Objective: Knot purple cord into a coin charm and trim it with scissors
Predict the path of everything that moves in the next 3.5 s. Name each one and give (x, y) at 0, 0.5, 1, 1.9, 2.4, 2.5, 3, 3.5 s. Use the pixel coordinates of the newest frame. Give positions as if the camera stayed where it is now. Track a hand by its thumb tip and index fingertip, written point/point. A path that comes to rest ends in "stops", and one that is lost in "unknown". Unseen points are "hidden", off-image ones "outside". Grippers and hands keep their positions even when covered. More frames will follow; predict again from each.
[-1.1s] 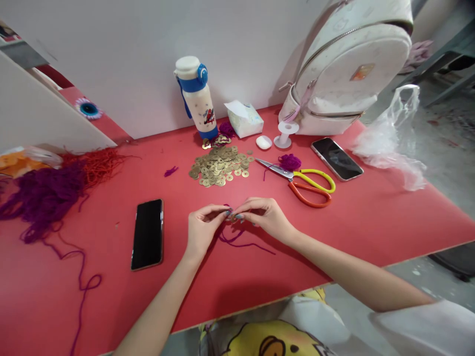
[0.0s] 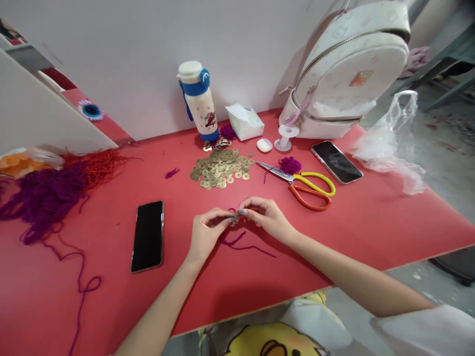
purple cord with coin charm: (232, 235) (231, 236) (235, 237) (229, 237) (230, 233) (230, 233) (232, 241) (239, 248)
brass coin: (237, 215) (237, 214) (237, 219) (247, 233) (248, 226) (247, 223) (243, 237) (235, 250)
left hand: (234, 218)/(235, 217) (237, 220)/(237, 215) (238, 220)/(237, 219) (213, 234)/(215, 231) (216, 236)/(215, 232) (216, 237)/(214, 232) (225, 242)/(222, 234) (233, 250)/(236, 238)
right hand: (240, 210)/(239, 214) (240, 209)/(238, 212) (239, 219)/(233, 220) (405, 150)/(371, 177) (253, 218)/(254, 220) (253, 213)/(254, 216) (266, 211)/(270, 216) (264, 211)/(267, 215)

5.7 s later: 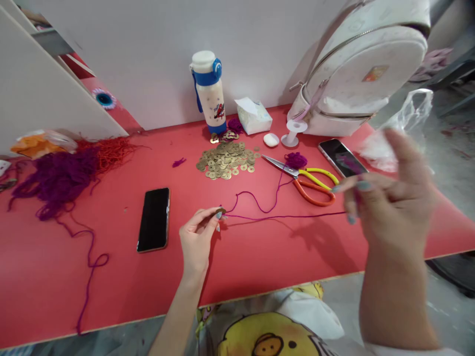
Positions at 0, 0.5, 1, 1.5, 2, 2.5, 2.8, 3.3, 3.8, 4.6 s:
purple cord with coin charm: (245, 217) (246, 221) (249, 224) (250, 224) (250, 225) (248, 225) (247, 228) (252, 223) (236, 223) (246, 236)
brass coin: (221, 212) (243, 223) (238, 220) (238, 219) (238, 219) (239, 217) hidden hidden hidden hidden
left hand: (220, 214)/(219, 208) (240, 225)/(234, 215) (235, 223)/(228, 215) (237, 221)/(228, 214) (240, 222)/(228, 214) (237, 219)/(227, 210) (239, 224)/(229, 212) (234, 225)/(228, 213) (220, 228)/(216, 216) (240, 241)/(236, 230)
right hand: (358, 174)/(389, 133) (245, 206)/(245, 210) (248, 207)/(248, 206) (248, 210)/(246, 211) (245, 210)/(243, 214) (247, 214)/(236, 217) (239, 222)/(235, 221) (285, 179)/(286, 186) (458, 159)/(449, 162) (245, 226)/(231, 229)

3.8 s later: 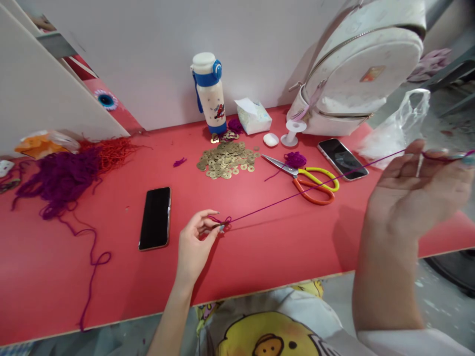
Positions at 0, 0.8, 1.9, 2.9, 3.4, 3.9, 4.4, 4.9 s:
purple cord with coin charm: (236, 221) (246, 234) (243, 224) (245, 223) (246, 217) (243, 214) (240, 225) (239, 227)
left hand: (220, 226)/(217, 215) (240, 238)/(236, 227) (228, 229)/(223, 220) (233, 226)/(230, 222) (243, 224)/(255, 238) (234, 217)/(241, 233) (224, 226)/(228, 244) (226, 232)/(225, 252)
right hand: (452, 156)/(443, 159) (245, 224)/(232, 227) (275, 198)/(273, 171) (264, 208)/(270, 234) (250, 203)/(260, 224) (263, 187)/(273, 209) (259, 214)/(254, 221) (253, 215)/(243, 218)

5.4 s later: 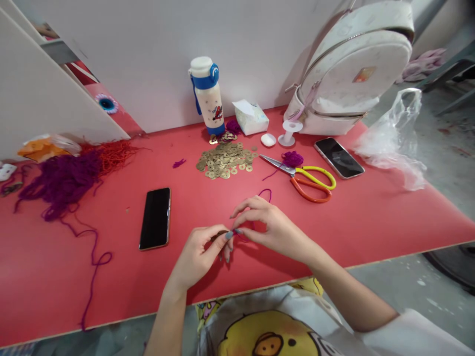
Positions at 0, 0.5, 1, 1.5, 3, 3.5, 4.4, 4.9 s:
purple cord with coin charm: (235, 232) (230, 229) (227, 232) (230, 232) (231, 234) (231, 235) (221, 224) (215, 222)
left hand: (230, 233)/(230, 253) (224, 222)/(227, 238) (222, 222)/(225, 239) (225, 227)/(229, 239) (211, 235)/(222, 247) (211, 239)/(224, 253) (164, 237)/(167, 243) (158, 236)/(163, 243)
right hand: (239, 228)/(233, 231) (241, 230)/(237, 234) (235, 235)/(230, 241) (232, 235)/(231, 234) (240, 229)/(243, 232) (238, 231)/(242, 234) (313, 196)/(312, 203) (309, 180)/(313, 188)

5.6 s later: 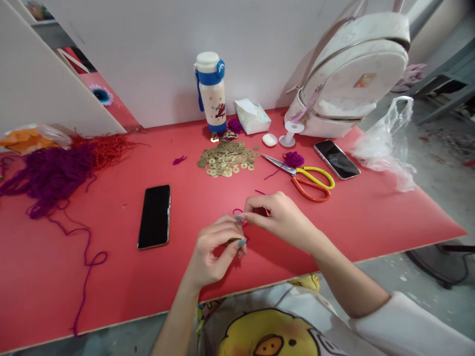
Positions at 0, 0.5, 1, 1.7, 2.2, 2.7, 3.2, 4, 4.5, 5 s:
purple cord with coin charm: (241, 217) (234, 225) (230, 226) (243, 219) (241, 218) (241, 216) (244, 219) (248, 219) (247, 215) (246, 213)
brass coin: hidden hidden hidden hidden hidden hidden (237, 158) (245, 205) (242, 208) (242, 209)
left hand: (244, 240)/(245, 258) (223, 238)/(225, 256) (223, 244)/(224, 259) (243, 238)/(244, 253) (242, 235)/(242, 252) (243, 235)/(243, 249) (243, 236)/(245, 250) (252, 232)/(253, 251) stops
right hand: (238, 214)/(250, 224) (253, 206)/(248, 209) (241, 211)/(236, 215) (241, 217)/(238, 211) (233, 201)/(230, 199) (224, 152)/(224, 155) (239, 156)/(236, 157) (252, 203)/(245, 204) (250, 206)/(243, 207) (249, 208)/(241, 208)

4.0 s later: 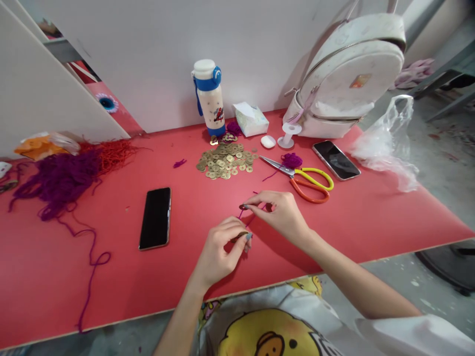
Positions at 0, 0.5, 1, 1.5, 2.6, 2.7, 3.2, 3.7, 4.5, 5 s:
purple cord with coin charm: (244, 221) (243, 217) (243, 215) (241, 213) (230, 231) (230, 230) (233, 220) (245, 213) (236, 222) (239, 208)
brass coin: (243, 207) (241, 209) (240, 211) (241, 214) (252, 209) (252, 209) (239, 203) (220, 232) (225, 221) (216, 215)
left hand: (248, 234)/(249, 252) (250, 234)/(250, 253) (251, 233)/(251, 250) (250, 231)/(250, 248) (205, 229)/(213, 228) (204, 228)/(211, 231) (207, 228)/(211, 238) (218, 233)/(227, 241) (225, 225)/(233, 228) (214, 217)/(223, 225)
right hand: (249, 205)/(243, 206) (248, 208)/(240, 209) (247, 210)/(238, 210) (245, 214)/(239, 214) (267, 192)/(261, 191) (260, 199)/(255, 199) (271, 181)/(268, 183) (328, 144)/(331, 146) (238, 229)/(231, 226) (379, 183)/(365, 208)

